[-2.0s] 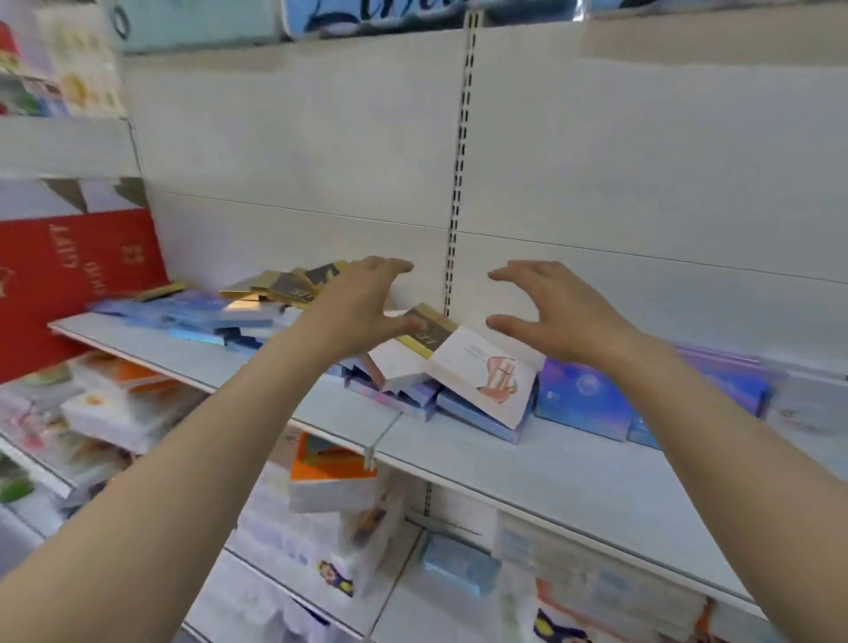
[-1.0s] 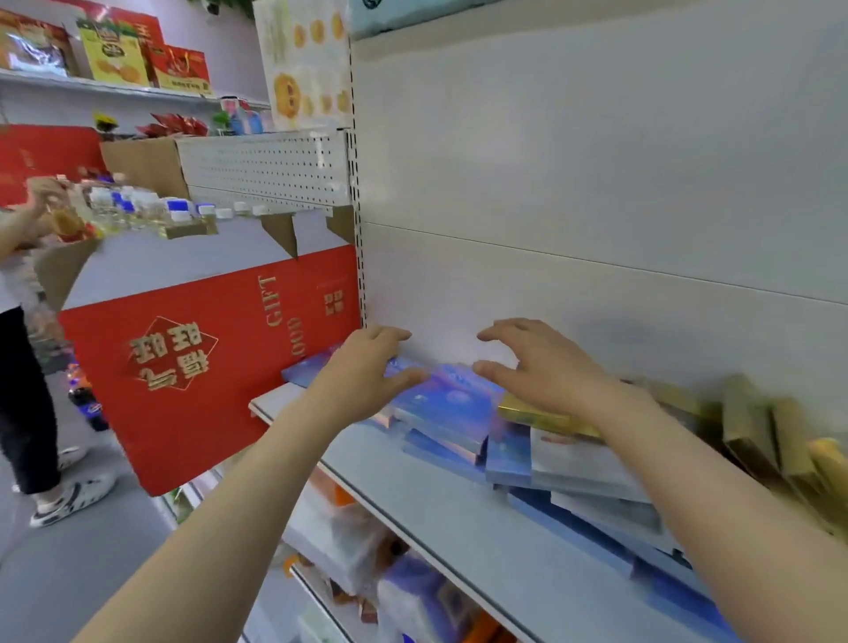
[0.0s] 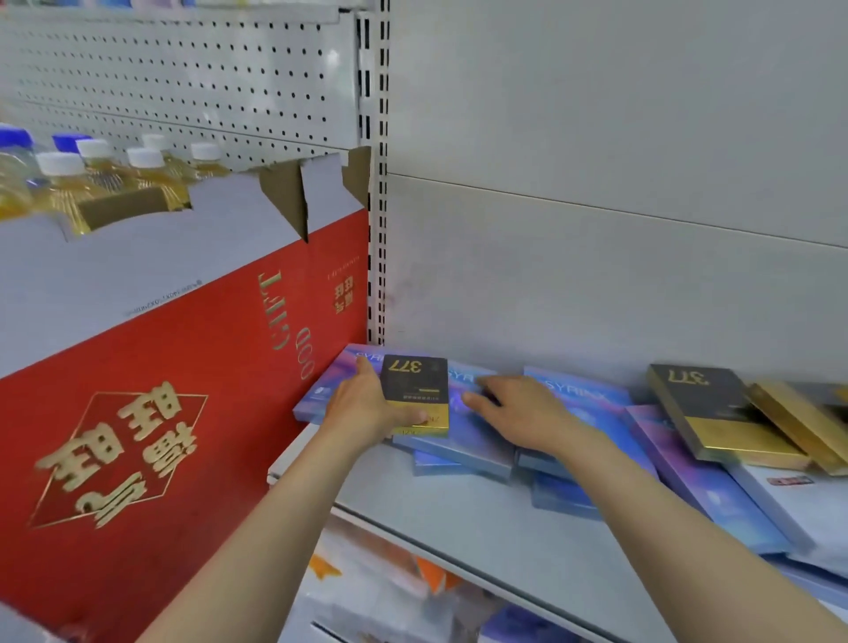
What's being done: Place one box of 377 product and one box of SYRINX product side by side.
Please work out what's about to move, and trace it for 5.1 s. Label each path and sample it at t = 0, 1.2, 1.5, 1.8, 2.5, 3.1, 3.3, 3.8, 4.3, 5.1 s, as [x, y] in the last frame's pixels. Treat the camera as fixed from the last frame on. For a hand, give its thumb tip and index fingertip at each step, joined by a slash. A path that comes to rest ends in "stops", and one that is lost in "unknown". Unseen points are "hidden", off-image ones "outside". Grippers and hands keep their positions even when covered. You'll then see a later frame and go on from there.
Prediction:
black and gold 377 box: [415, 392] [388, 428] [422, 398] [610, 441] outside outside outside outside hidden outside
iridescent blue SYRINX box: [474, 427] [455, 432] [535, 416] [828, 527] hidden hidden outside outside outside outside
left hand: [426, 416]/[365, 365] [393, 475]/[366, 421] [406, 440]/[389, 405] [595, 500]/[563, 448] outside outside outside outside unknown
right hand: [464, 398]/[480, 401] [463, 441]/[497, 429] [575, 431]/[589, 415] outside unknown

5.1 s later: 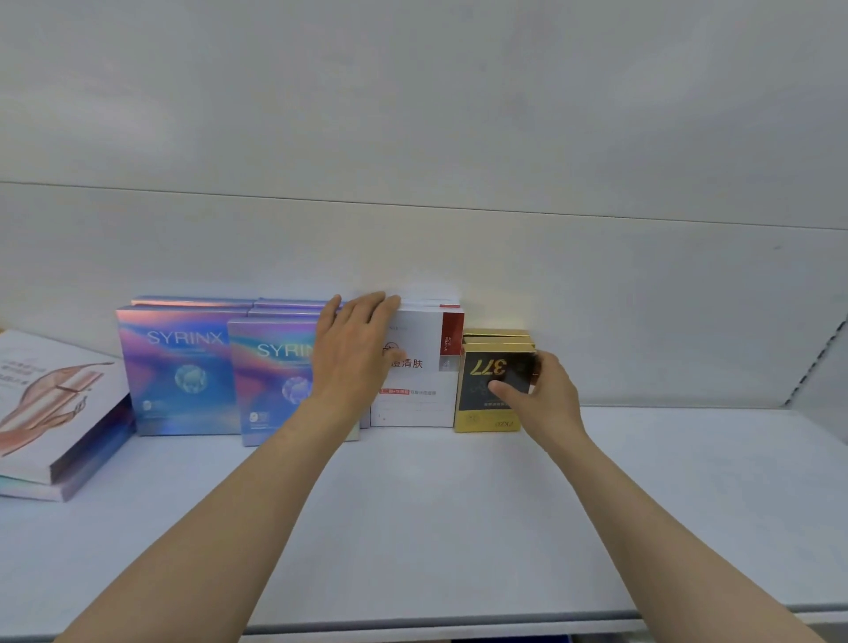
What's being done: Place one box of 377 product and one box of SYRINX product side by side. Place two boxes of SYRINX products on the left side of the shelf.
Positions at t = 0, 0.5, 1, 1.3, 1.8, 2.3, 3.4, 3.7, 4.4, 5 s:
left hand: [398, 350]/[388, 299] [407, 351]/[391, 292] [35, 322]/[24, 237] outside unknown
right hand: [491, 380]/[518, 356] [492, 366]/[527, 346] [222, 283]/[245, 231] outside outside outside outside outside outside outside

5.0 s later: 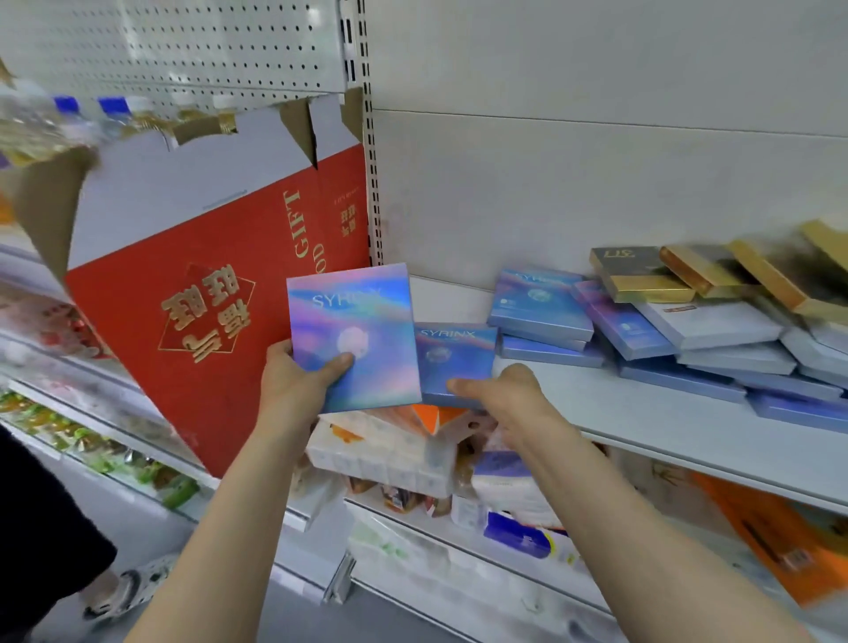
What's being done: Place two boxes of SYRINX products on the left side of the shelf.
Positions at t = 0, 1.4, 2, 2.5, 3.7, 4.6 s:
iridescent blue SYRINX box: [354, 338] outside outside outside outside outside
iridescent blue SYRINX box: [453, 363] outside outside outside stops
left hand: [350, 359]/[312, 349] outside outside outside outside outside
right hand: [448, 381]/[473, 382] outside outside outside outside outside

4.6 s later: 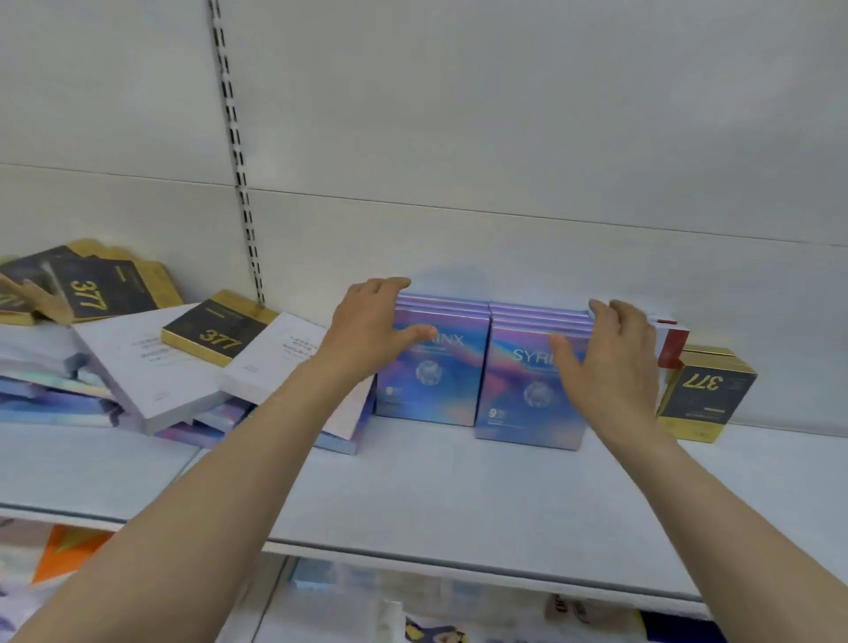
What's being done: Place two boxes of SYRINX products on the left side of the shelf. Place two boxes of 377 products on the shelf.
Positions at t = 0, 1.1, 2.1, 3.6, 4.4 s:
black and gold 377 box: hidden hidden outside outside [563, 336]
black and gold 377 box: hidden hidden [57, 295] [130, 262] [678, 424]
left hand: [435, 324]/[406, 273] outside outside/[6, 249] outside [541, 348]/[521, 318]
right hand: [557, 334]/[597, 301] outside outside/[123, 274] [103, 271]/[147, 270] [704, 445]/[728, 441]

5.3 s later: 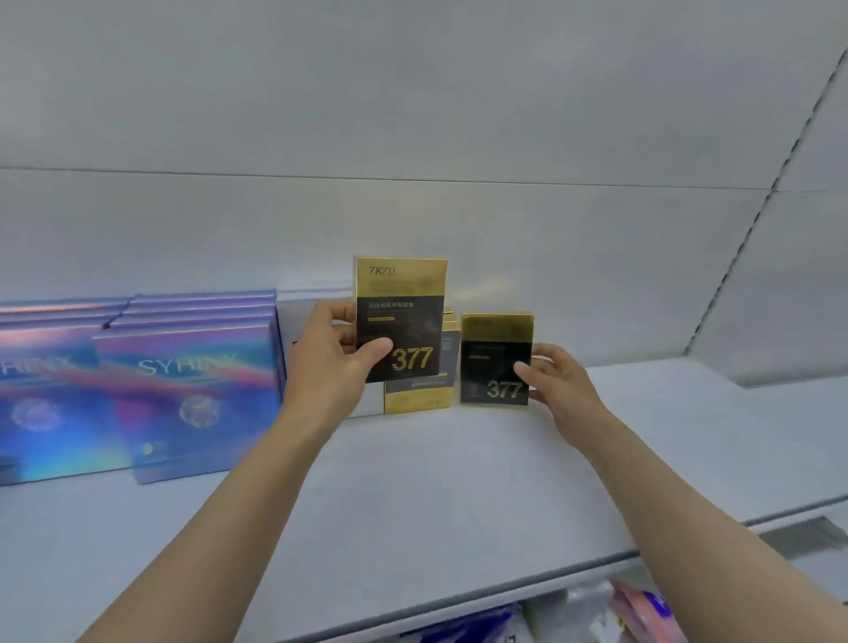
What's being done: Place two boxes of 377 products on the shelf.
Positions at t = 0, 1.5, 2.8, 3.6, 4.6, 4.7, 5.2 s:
black and gold 377 box: [400, 320] [487, 360] [429, 364] [423, 370] stops
left hand: [387, 338]/[360, 313] [457, 348]/[442, 310] [378, 322]/[347, 281] [383, 324]/[346, 280] outside outside unknown
right hand: [516, 364]/[522, 353] [497, 342]/[518, 331] [449, 356]/[456, 302] [436, 352]/[442, 313] [57, 325]/[68, 232] outside unknown

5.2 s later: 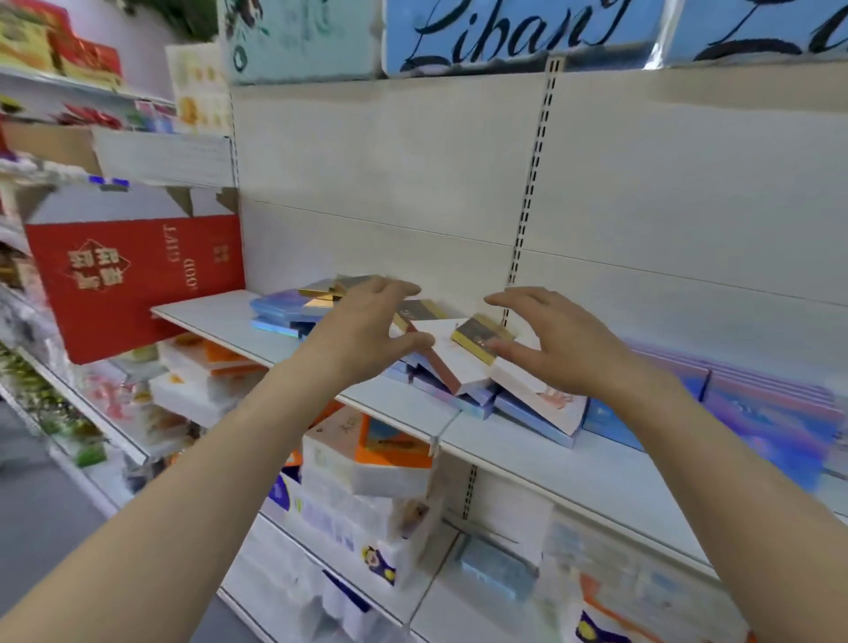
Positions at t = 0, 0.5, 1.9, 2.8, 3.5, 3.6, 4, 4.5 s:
black and gold 377 box: hidden [326, 277] [343, 275] [604, 384] outside outside outside outside
black and gold 377 box: [366, 286] [366, 286] [390, 274] [730, 432] outside outside outside outside
left hand: [433, 334]/[421, 284] [339, 284]/[335, 261] [345, 272]/[344, 251] [599, 371]/[608, 350] outside outside outside outside
right hand: [488, 339]/[485, 293] [374, 285]/[383, 274] [384, 267]/[404, 265] [749, 428]/[786, 421] outside outside outside outside

